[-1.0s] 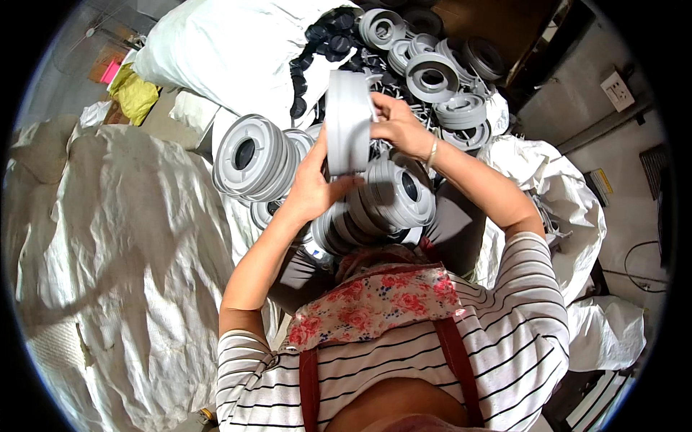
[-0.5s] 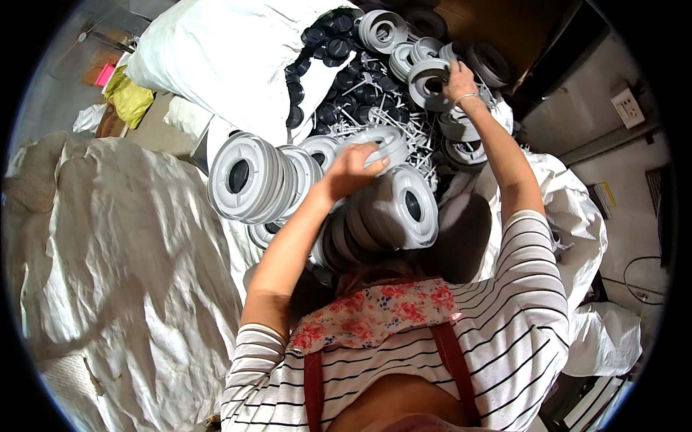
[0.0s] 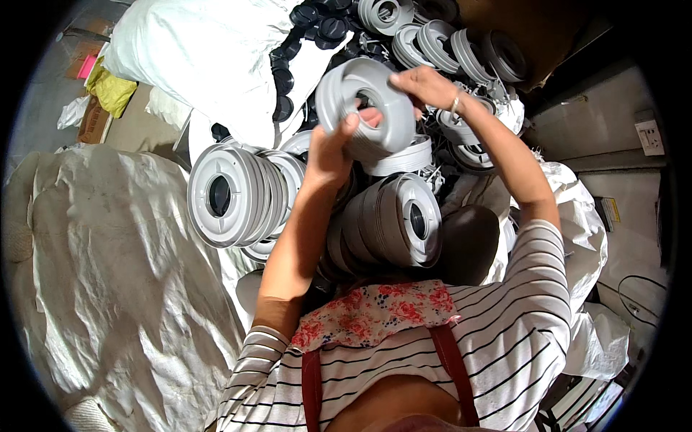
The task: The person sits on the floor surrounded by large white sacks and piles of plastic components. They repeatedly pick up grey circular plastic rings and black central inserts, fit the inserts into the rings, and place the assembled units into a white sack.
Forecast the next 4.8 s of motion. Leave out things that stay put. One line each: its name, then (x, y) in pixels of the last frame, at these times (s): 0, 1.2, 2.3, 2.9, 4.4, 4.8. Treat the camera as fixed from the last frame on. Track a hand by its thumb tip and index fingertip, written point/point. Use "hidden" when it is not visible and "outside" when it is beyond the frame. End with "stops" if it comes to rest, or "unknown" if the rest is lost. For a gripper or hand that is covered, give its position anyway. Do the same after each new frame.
grey plastic ring: (365, 106) (335, 155) (355, 106) (335, 102) (346, 110) (374, 113)
black round insert: hidden (375, 137) (341, 101) hidden hidden (365, 111)
left hand: (357, 119)/(358, 105) (317, 151)/(335, 137) (377, 151)/(354, 110) (341, 102)/(343, 98) (370, 159)/(358, 131) (362, 167)/(370, 132)
right hand: (404, 87)/(405, 93) (369, 166)/(367, 104) (384, 75)/(398, 77) (376, 117)/(378, 117) (364, 109)/(352, 102) (386, 77)/(369, 93)

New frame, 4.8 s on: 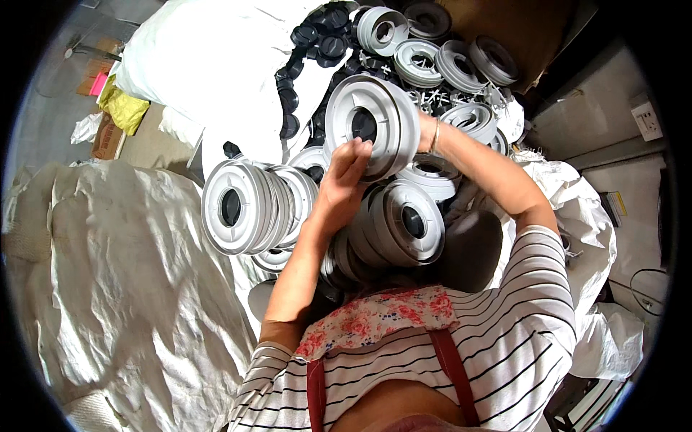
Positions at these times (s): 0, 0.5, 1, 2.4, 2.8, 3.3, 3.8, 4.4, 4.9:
grey plastic ring: (371, 126) (364, 143) (376, 132) (376, 132) (376, 132) (376, 132) (376, 132) hidden hidden
grey plastic ring: (418, 63) (406, 51) (327, 112) (364, 148) (354, 167) (368, 191) stops
grey plastic ring: (470, 123) (470, 123) (470, 123) (470, 123) (465, 127) (370, 106) (328, 114) (327, 158) (331, 178)
black round insert: (363, 125) (369, 145) hidden hidden hidden hidden hidden hidden hidden
black round insert: hidden hidden hidden (343, 147) (352, 168) (355, 174) (355, 174) hidden hidden
black round insert: hidden hidden hidden hidden hidden hidden hidden (350, 141) (359, 167)
left hand: (363, 178)/(367, 145) (363, 148)/(359, 138) (313, 136)/(317, 124) (367, 224)/(356, 171) (360, 218)/(357, 180) (331, 124)/(342, 107) (321, 130)/(317, 120) (328, 180)/(327, 151) (327, 194)/(332, 158)
right hand: (381, 91)/(367, 107) (394, 70)/(409, 60) (335, 78)/(339, 64) (379, 144)/(364, 150) (446, 141)/(448, 117) (401, 58)/(398, 64) (423, 89)/(425, 80) (357, 168)/(343, 109) (384, 183)/(338, 147)

